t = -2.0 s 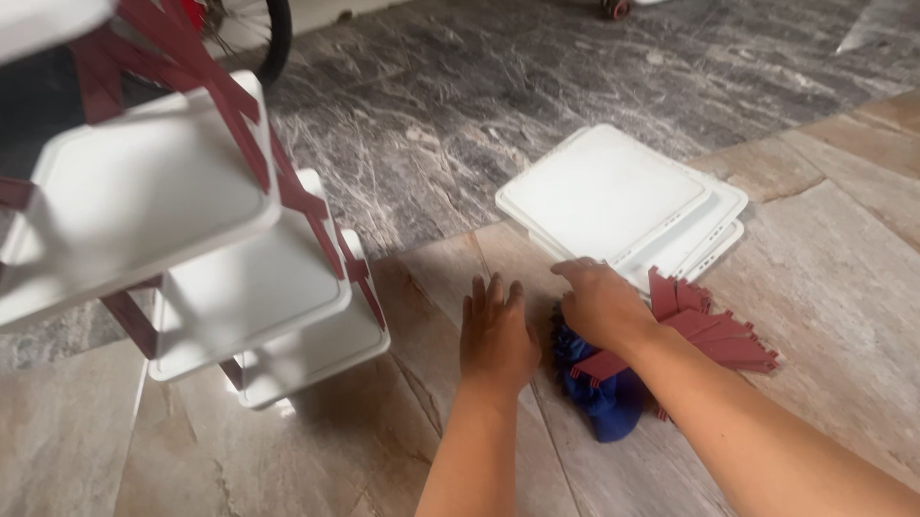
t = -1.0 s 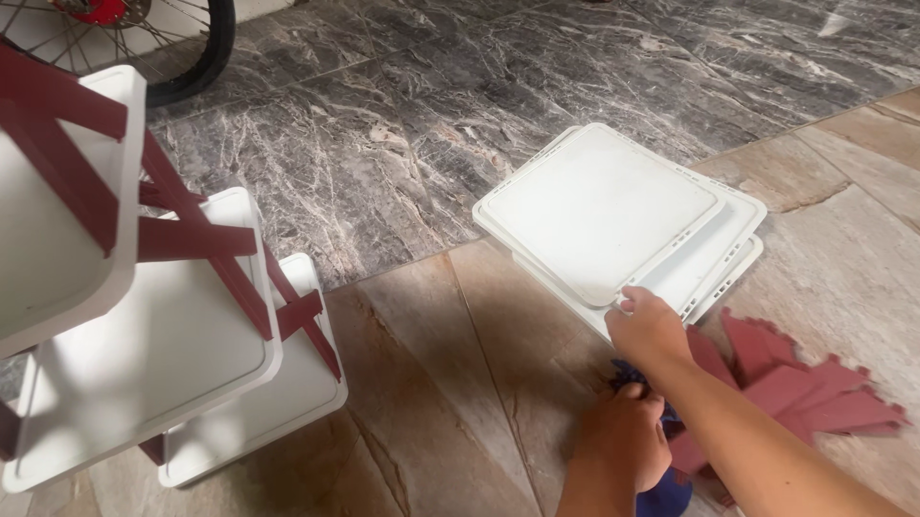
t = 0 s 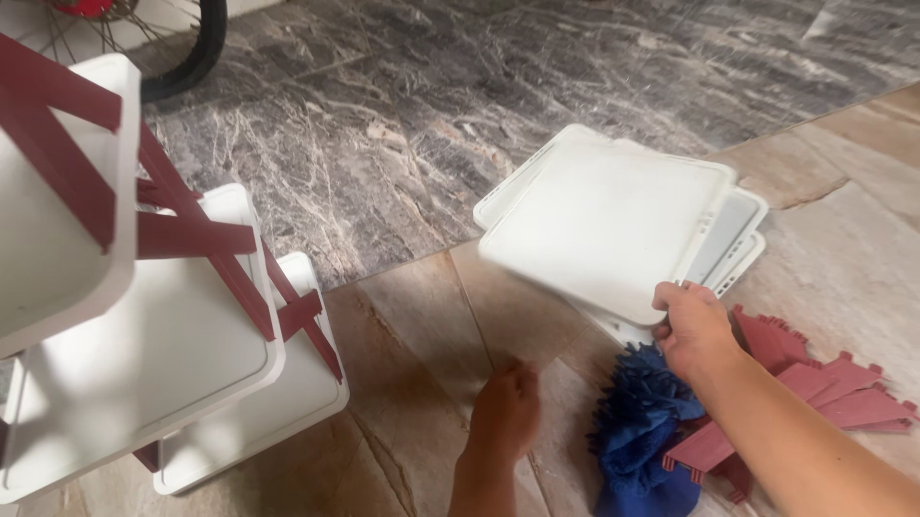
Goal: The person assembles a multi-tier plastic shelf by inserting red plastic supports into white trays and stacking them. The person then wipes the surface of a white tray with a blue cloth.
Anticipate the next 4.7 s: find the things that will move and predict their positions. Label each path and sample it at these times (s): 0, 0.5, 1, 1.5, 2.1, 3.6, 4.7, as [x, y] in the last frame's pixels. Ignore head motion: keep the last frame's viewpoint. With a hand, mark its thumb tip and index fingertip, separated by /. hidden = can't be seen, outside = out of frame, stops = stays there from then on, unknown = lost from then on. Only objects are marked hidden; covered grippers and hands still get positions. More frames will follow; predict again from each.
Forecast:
white plastic tray: [608, 230] [502, 336] [471, 413] [451, 449] [479, 488] [480, 499] [468, 491]
blue cleaning cloth: [644, 431] [644, 431] [644, 431] [645, 461] [624, 424] [514, 378] [374, 395]
left hand: [526, 369]/[528, 374] [397, 378]/[404, 383] [370, 468]/[375, 457] outside/[351, 501] outside [390, 505]/[376, 438] [389, 514]/[375, 442]
right hand: [654, 298]/[664, 285] [618, 380]/[595, 360] [604, 473]/[585, 445] [658, 450]/[614, 423] [640, 340]/[637, 344] [512, 395]/[526, 341] [407, 424]/[385, 374]

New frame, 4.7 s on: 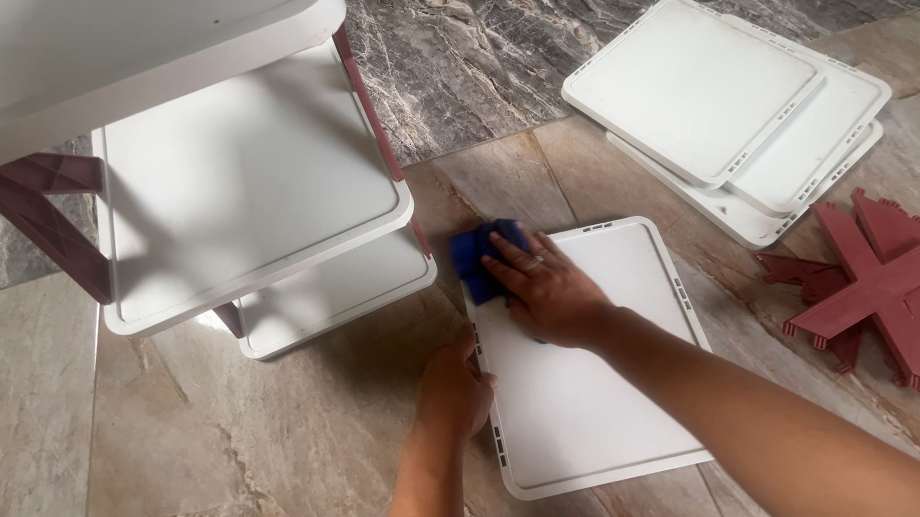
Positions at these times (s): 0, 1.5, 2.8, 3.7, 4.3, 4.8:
blue cleaning cloth: [492, 264] [496, 327] [596, 509] [527, 444] [516, 383] [498, 311]
left hand: [492, 380]/[470, 321] [471, 336]/[459, 289] [468, 295]/[451, 281] [448, 387]/[447, 347] [490, 413]/[429, 338] [504, 422]/[448, 297]
right hand: [507, 302]/[484, 255] [516, 393]/[479, 352] [609, 470]/[564, 460] [564, 486]/[517, 483] [517, 411]/[489, 391] [487, 340]/[465, 307]

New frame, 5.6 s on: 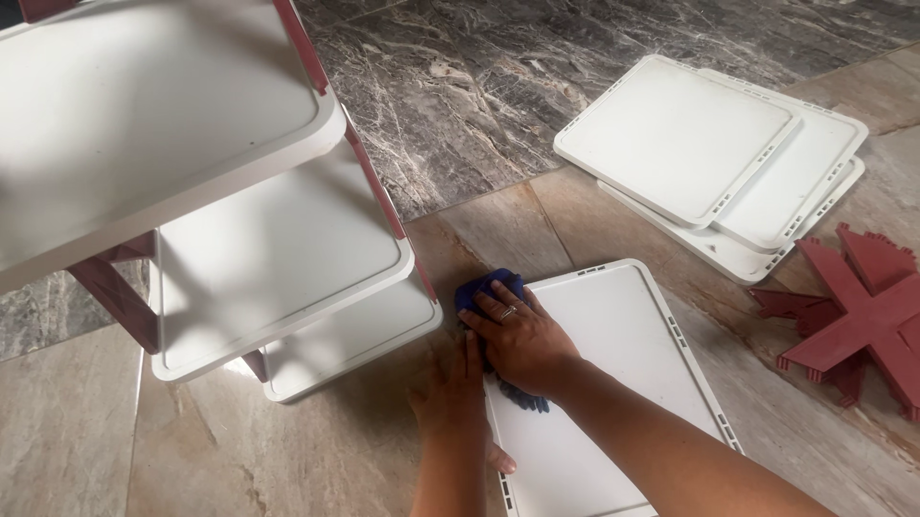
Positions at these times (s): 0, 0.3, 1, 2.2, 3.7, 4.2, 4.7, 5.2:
blue cleaning cloth: [500, 319] [506, 321] [542, 313] [650, 323] [567, 448] [532, 512] outside outside
right hand: [482, 337]/[464, 309] [497, 334]/[472, 305] [533, 332]/[507, 295] [628, 341]/[620, 300] outside/[547, 463] outside outside outside

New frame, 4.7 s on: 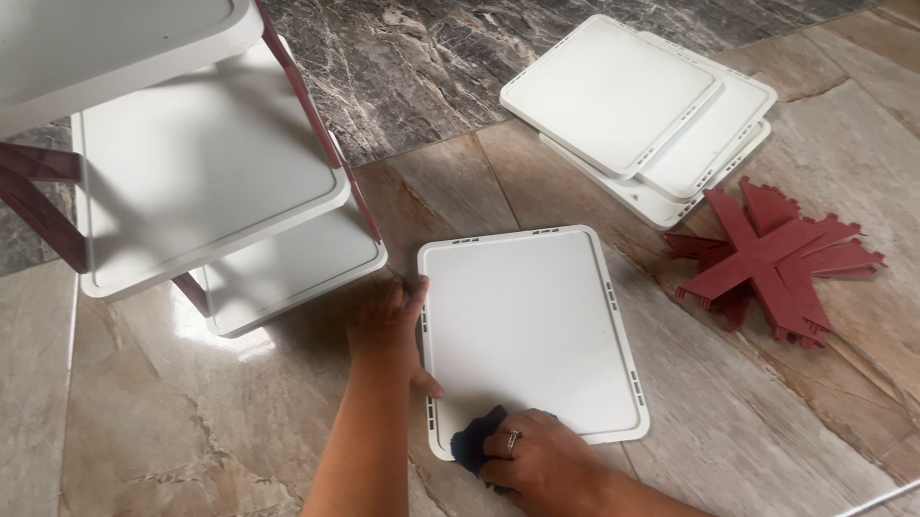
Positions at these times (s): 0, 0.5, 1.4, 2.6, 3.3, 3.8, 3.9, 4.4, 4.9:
blue cleaning cloth: [484, 445] [587, 433] [622, 355] [509, 385] [499, 298] [501, 280] [505, 281] [549, 276] [588, 269]
left hand: [433, 397]/[420, 277] [433, 395]/[418, 281] [437, 396]/[421, 303] [421, 322]/[423, 322] [434, 330]/[405, 269] [462, 348]/[423, 292] [464, 348]/[420, 296] [463, 349]/[415, 299] [462, 342]/[411, 296]
right hand: [506, 494]/[492, 484] [606, 476]/[593, 462] [644, 341]/[613, 315] [489, 446]/[456, 429] [448, 344]/[429, 309] [458, 305]/[433, 266] [461, 298]/[437, 258] [498, 289]/[487, 248] [559, 276]/[551, 239]

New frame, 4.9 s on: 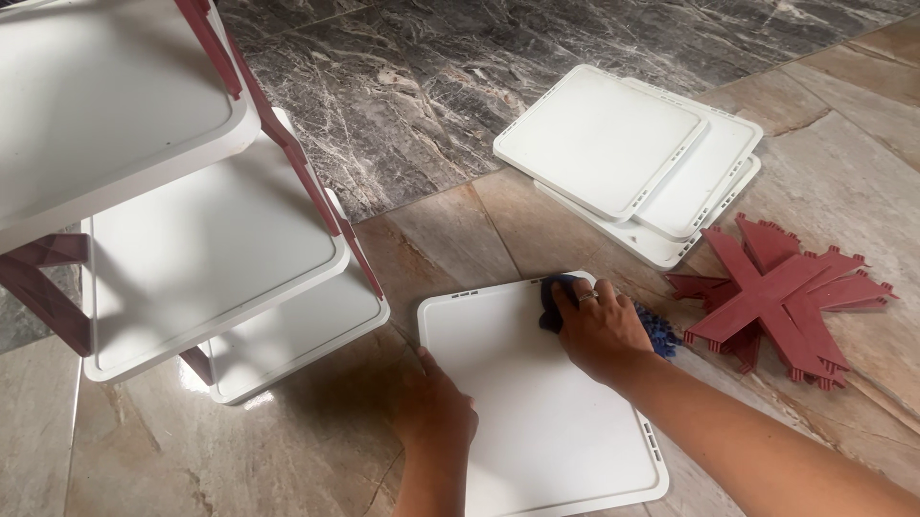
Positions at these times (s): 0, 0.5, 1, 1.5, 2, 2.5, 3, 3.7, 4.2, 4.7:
white plastic tray: [538, 395] [540, 383] [534, 383] [533, 381] [535, 378] [545, 387] [547, 380] [539, 379] [533, 379] [550, 376]
blue cleaning cloth: [597, 316] [588, 299] [633, 367] [661, 443] outside outside [653, 332] [628, 393] [601, 386] [577, 363]
left hand: [471, 397]/[416, 351] [476, 385]/[414, 342] [468, 383]/[415, 341] [468, 393]/[416, 346] [469, 393]/[417, 354] [451, 404]/[440, 389] [430, 421]/[427, 411] [452, 421]/[437, 386] [450, 424]/[429, 367] [449, 421]/[426, 362]
right hand: [567, 324]/[556, 285] [560, 303]/[546, 275] [597, 374]/[592, 333] [632, 449]/[633, 403] outside/[582, 514] outside [704, 318]/[708, 298] [660, 405]/[642, 328] [605, 391]/[596, 336] [549, 365]/[569, 312]

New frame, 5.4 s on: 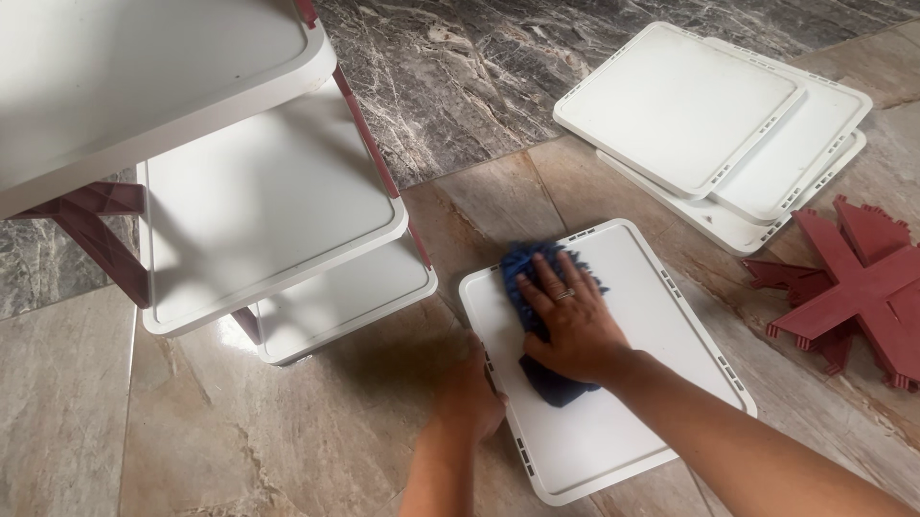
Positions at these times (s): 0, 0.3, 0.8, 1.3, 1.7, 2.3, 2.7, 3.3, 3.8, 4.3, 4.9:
blue cleaning cloth: [546, 322] [515, 350] [536, 401] [545, 424] [551, 456] outside [579, 476] [541, 435] [511, 346] [514, 305] [599, 283]
left hand: [503, 400]/[467, 332] [504, 405]/[474, 334] [493, 404]/[473, 357] [481, 360]/[465, 345] [482, 367]/[471, 364] [485, 367]/[466, 358] [483, 368]/[466, 347] [485, 369]/[467, 325] [486, 369]/[468, 323] [483, 367]/[458, 322] [492, 365]/[458, 321]
right hand: [524, 342]/[516, 272] [504, 373]/[481, 314] [546, 430]/[507, 383] [568, 464]/[520, 419] [600, 507]/[544, 475] outside/[592, 503] [605, 478]/[558, 452] [564, 471]/[525, 435] [505, 375]/[488, 331] [509, 321]/[495, 280] [591, 294]/[584, 253]

